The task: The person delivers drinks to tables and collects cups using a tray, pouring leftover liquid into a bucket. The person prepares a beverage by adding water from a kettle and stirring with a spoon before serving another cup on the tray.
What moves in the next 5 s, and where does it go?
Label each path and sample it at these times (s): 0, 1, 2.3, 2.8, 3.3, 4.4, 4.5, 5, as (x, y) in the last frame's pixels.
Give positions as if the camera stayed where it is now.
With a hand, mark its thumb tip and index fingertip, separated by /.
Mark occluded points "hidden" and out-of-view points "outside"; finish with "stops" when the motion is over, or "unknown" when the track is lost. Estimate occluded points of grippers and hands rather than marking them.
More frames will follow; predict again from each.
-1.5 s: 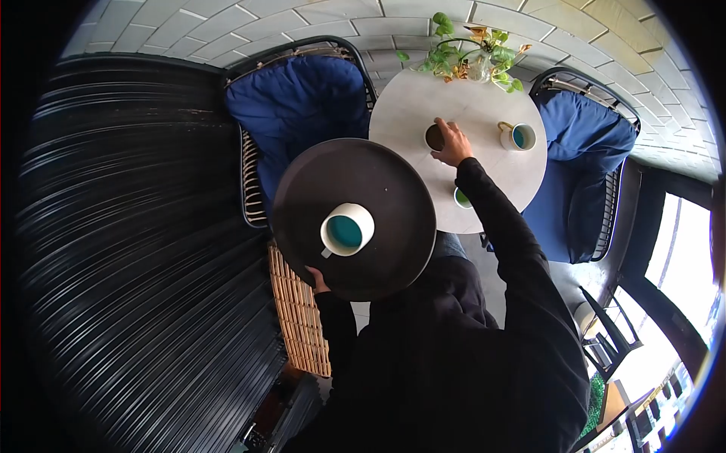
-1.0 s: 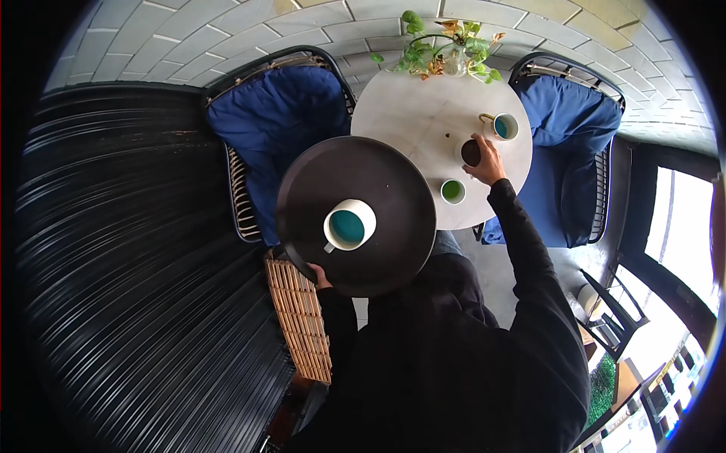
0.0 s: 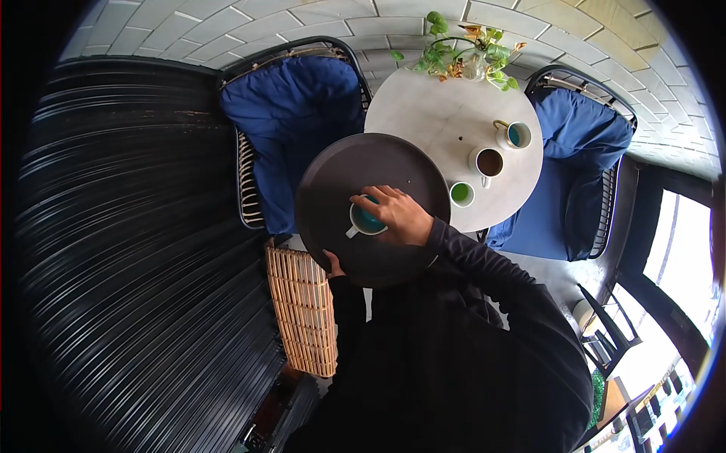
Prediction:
round dark brown serving tray: (373, 210) (353, 237) (370, 221) (462, 290) (505, 371) (573, 396) (580, 392) (606, 369)
white coffee mug: (487, 162) (487, 162) (505, 209) (482, 362) (507, 417) (577, 419) (586, 416) (611, 393)
white mug with teal drink: (369, 215) (418, 131) stops
left hand: (321, 249)/(341, 251) (318, 277)/(339, 279) (316, 251)/(328, 254) (411, 279)/(391, 268) (507, 353)/(494, 337) (592, 384)/(582, 370) (599, 379)/(588, 366) (615, 360)/(606, 350)
right hand: (380, 234)/(355, 196) (414, 146)/(419, 113) (492, 224)/(522, 192) (467, 372)/(503, 358) (492, 418)/(519, 420) (574, 423)/(575, 423) (582, 420)/(583, 421) (605, 402)/(602, 400)

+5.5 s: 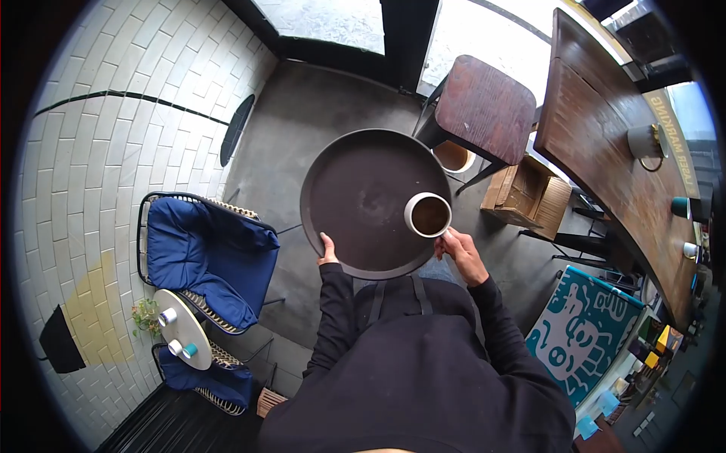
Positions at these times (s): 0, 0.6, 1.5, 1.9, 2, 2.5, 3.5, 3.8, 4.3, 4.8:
round dark brown serving tray: (375, 204) (356, 228) (388, 254) (390, 258) (389, 257) (390, 258) (420, 231) (448, 289) (420, 389) (420, 448)
white coffee mug: (428, 215) (453, 179) (460, 165) (466, 159) (468, 159) (472, 161) (426, 242) (451, 316) (415, 386) (416, 446)
left hand: (323, 229)/(333, 241) (312, 250)/(319, 264) (348, 271)/(352, 279) (349, 278)/(352, 288) (349, 277)/(353, 287) (351, 273)/(351, 289) (375, 210)/(368, 220) (418, 252)/(410, 250) (406, 365)/(402, 349) (439, 426)/(434, 421)
right hand: (446, 231)/(437, 246) (460, 192)/(452, 199) (462, 159)/(461, 164) (469, 155)/(472, 157) (470, 155)/(475, 156) (469, 155)/(473, 159) (435, 260)/(428, 275) (448, 334)/(431, 346) outside outside

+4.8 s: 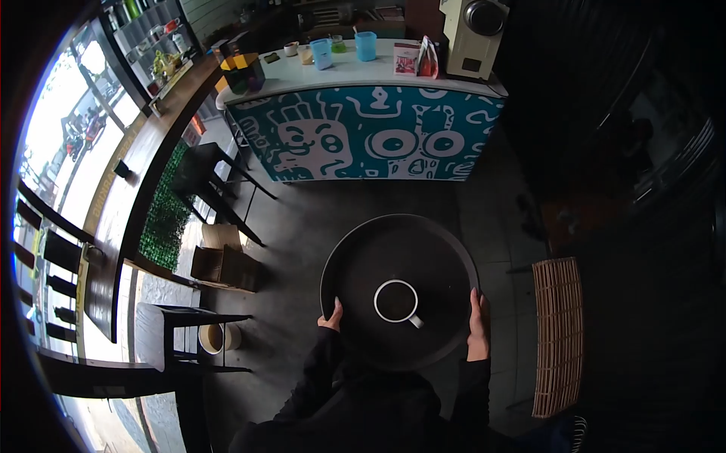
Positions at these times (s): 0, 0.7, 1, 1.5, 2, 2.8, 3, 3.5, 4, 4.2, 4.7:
round dark brown serving tray: (399, 292) (506, 161) (536, 136) (544, 112) (542, 80) (503, 46) (487, 37) (443, 27) (401, 29) (389, 30) (381, 28)
white coffee mug: (396, 301) (505, 166) (535, 140) (544, 115) (543, 82) (504, 48) (488, 38) (444, 28) (402, 29) (389, 30) (380, 29)
left hand: (334, 298)/(341, 303) (466, 143)/(465, 155) (499, 130)/(498, 132) (514, 111)/(512, 107) (523, 79)/(519, 79) (491, 46)/(495, 51) (476, 38)/(480, 42) (438, 30)/(441, 35) (394, 29)/(398, 34) (378, 31)/(382, 36) (366, 29)/(368, 36)
right hand: (476, 288)/(472, 285) (556, 184)/(550, 195) (577, 147)/(570, 156) (576, 118)/(572, 124) (565, 83)/(561, 87) (518, 44)/(516, 49) (501, 33)/(500, 38) (451, 21)/(450, 25) (410, 25)/(408, 27) (402, 26)/(401, 28) (396, 25)/(397, 25)

